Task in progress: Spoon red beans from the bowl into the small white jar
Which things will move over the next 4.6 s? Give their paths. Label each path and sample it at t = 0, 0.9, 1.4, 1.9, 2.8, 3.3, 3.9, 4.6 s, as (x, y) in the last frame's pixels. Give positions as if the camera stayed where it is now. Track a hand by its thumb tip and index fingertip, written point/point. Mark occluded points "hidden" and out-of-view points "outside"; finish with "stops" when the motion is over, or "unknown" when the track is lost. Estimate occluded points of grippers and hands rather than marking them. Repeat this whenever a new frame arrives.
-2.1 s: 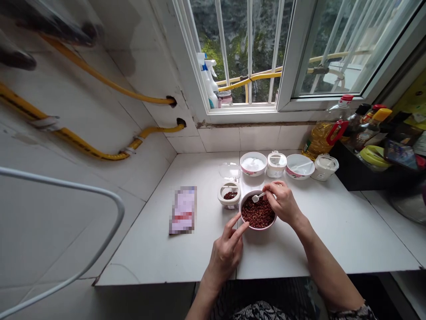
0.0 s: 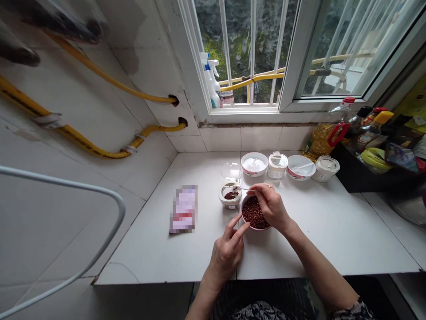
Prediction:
small white plastic spoon: (241, 189) (254, 201) stops
right hand: (255, 191)/(249, 192) (264, 193)/(260, 198) (265, 193)/(261, 198) (265, 190)/(262, 193) (264, 194)/(259, 199) stops

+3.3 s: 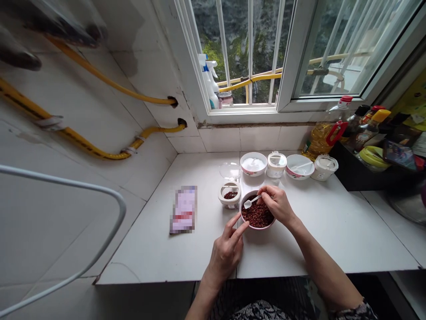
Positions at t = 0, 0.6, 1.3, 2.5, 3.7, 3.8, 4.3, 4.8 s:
small white plastic spoon: (252, 202) (252, 202) (254, 201) (253, 203) (251, 207) (251, 208) (254, 213) (254, 208)
right hand: (262, 193)/(258, 198) (262, 193)/(258, 198) (263, 193)/(259, 197) (263, 194)/(259, 198) (261, 197)/(257, 202) (261, 198)/(257, 204) (261, 201)/(257, 208) (265, 197)/(261, 202)

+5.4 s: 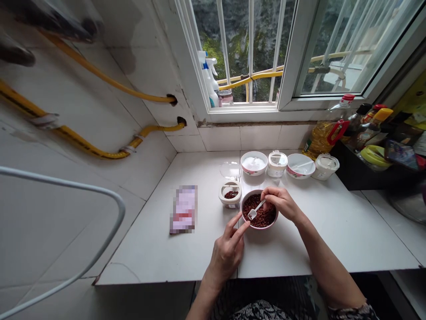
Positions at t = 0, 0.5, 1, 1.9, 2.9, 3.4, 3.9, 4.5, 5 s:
small white plastic spoon: (256, 210) (247, 191) (255, 194) (257, 206) (255, 204) (255, 198) (237, 190) (253, 205) (255, 205)
right hand: (266, 199)/(262, 202) (262, 184)/(258, 186) (267, 187)/(263, 191) (264, 195)/(261, 203) (264, 193)/(263, 196) (266, 186)/(265, 189) (251, 193)/(243, 196) (262, 194)/(258, 200) (264, 194)/(259, 201)

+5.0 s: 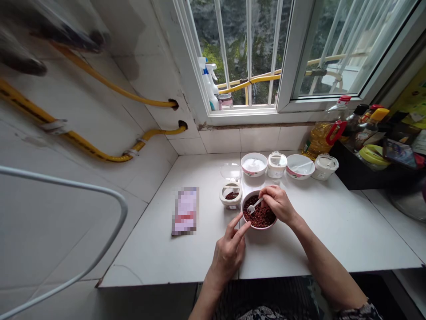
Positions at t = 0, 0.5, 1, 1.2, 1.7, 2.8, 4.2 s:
small white plastic spoon: (255, 205) (255, 203) (238, 191) (251, 188) (258, 201) (255, 205) (256, 205)
right hand: (264, 195)/(260, 201) (266, 192)/(262, 196) (251, 192)/(244, 196) (264, 186)/(258, 187) (266, 193)/(262, 198) stops

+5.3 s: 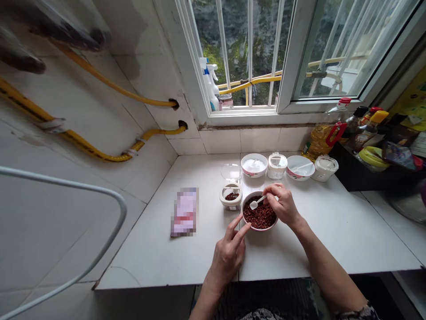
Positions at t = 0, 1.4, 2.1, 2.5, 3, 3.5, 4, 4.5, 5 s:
small white plastic spoon: (258, 202) (252, 195) (254, 208) (254, 209) (252, 211) (256, 204) (242, 190) (259, 194) (261, 203)
right hand: (267, 194)/(262, 200) (265, 191)/(259, 193) (262, 197)/(259, 203) (262, 198)/(260, 204) (262, 200)/(259, 206) (264, 194)/(262, 197) (255, 189)/(250, 190) (269, 189)/(266, 190) (268, 192)/(266, 197)

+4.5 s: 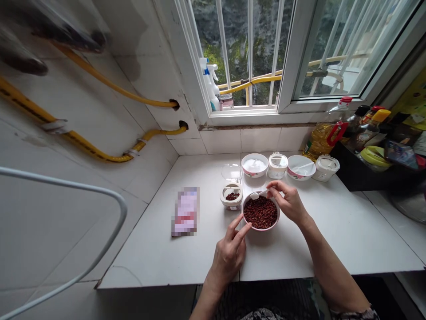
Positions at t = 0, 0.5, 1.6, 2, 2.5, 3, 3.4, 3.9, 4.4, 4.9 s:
small white plastic spoon: (260, 194) (261, 203) (258, 206) (248, 187) (255, 197) (252, 209) (254, 206) (255, 204) (254, 201) (256, 200)
right hand: (270, 189)/(266, 191) (269, 192)/(266, 197) (267, 194)/(265, 197) (263, 183)/(259, 185) (266, 190)/(263, 193) (262, 197)/(259, 202) (263, 195)/(261, 199) (267, 192)/(264, 194) (264, 192)/(261, 197) (265, 193)/(261, 198)

